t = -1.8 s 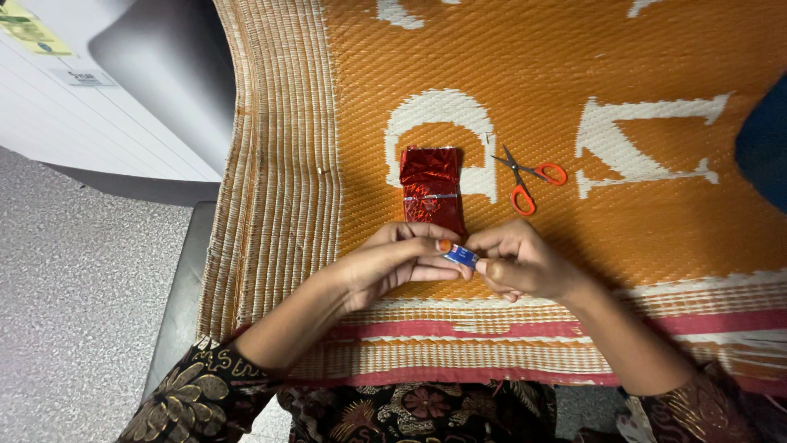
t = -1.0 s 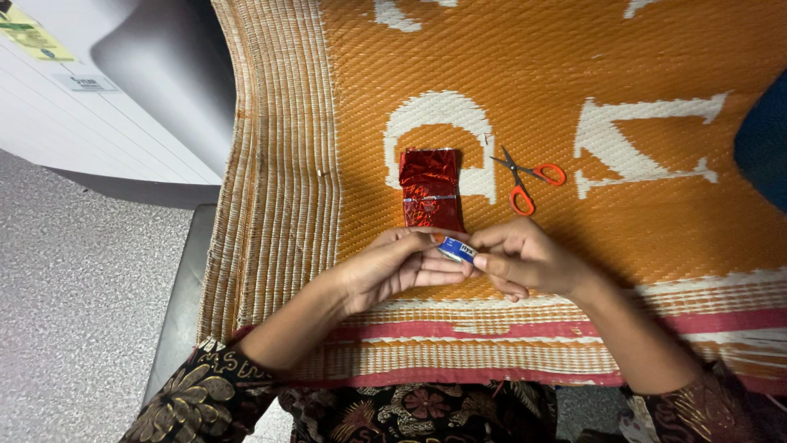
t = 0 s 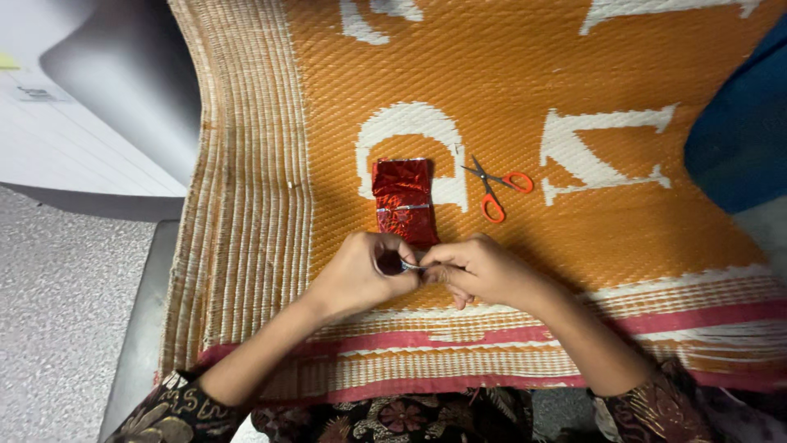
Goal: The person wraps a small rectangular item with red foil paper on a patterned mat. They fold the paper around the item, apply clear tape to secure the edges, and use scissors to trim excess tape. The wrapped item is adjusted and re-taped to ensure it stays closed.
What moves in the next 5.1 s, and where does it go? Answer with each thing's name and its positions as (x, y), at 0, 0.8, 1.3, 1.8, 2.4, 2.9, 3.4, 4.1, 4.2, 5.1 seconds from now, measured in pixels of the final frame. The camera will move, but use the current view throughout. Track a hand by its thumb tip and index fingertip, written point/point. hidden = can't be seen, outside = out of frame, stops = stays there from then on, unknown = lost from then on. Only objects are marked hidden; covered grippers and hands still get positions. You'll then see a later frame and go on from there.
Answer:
small blue-labelled tape roll: (413, 266) (423, 255) (421, 242) (411, 243) (419, 247) (416, 247) (417, 248) (417, 266) stops
left hand: (413, 280)/(408, 275) (399, 258)/(413, 251) (404, 243)/(415, 231) (394, 231)/(405, 225) (402, 237)/(411, 231) (396, 237)/(408, 234) (400, 230)/(412, 245) (399, 275)/(410, 260) (401, 274)/(412, 259) (395, 262)/(404, 256)
right hand: (431, 274)/(423, 274) (443, 252)/(428, 259) (431, 269)/(423, 252) (432, 257)/(416, 245) (436, 267)/(423, 253) (425, 267)/(418, 258) (433, 267)/(422, 261) (425, 274)/(426, 270) (426, 273)/(425, 270) (447, 265)/(425, 263)

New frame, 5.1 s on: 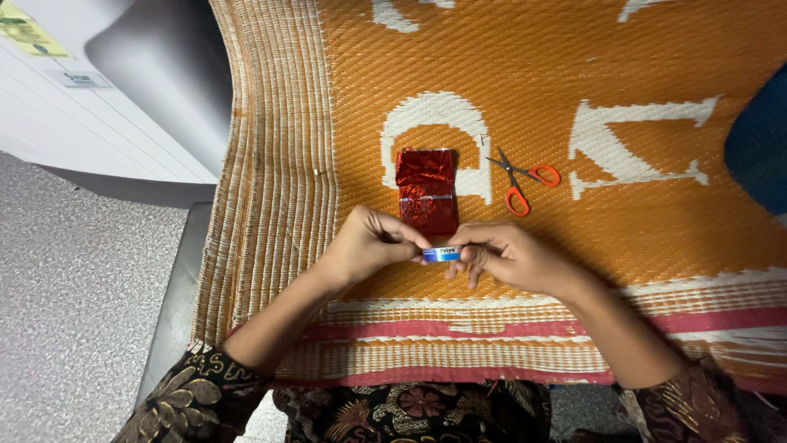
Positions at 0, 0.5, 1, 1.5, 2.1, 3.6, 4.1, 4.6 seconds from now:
left hand: (417, 251)/(427, 245) (426, 254)/(425, 251) (430, 271)/(432, 272) (427, 269)/(435, 269) (430, 263)/(440, 266) (435, 260)/(446, 251) (435, 246)/(440, 255) (439, 246)/(449, 253)
right hand: (469, 256)/(448, 253) (457, 253)/(442, 252) (442, 271)/(438, 271) (456, 264)/(442, 263) (461, 257)/(449, 268) (443, 255)/(446, 261) (463, 227)/(441, 243) (469, 231)/(438, 244)

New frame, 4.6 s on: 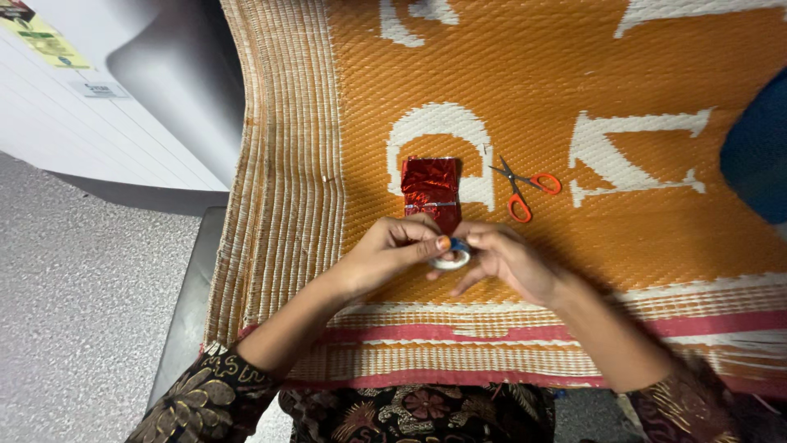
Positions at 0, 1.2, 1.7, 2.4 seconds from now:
small blue-labelled tape roll: (451, 253) (449, 254) (454, 251) (449, 270)
left hand: (439, 250)/(449, 257) (434, 241)/(444, 256) (440, 244)/(456, 251) (434, 268)/(439, 275)
right hand: (469, 236)/(439, 248) (471, 250)/(465, 267) (476, 243)/(472, 262) (463, 268)/(461, 287)

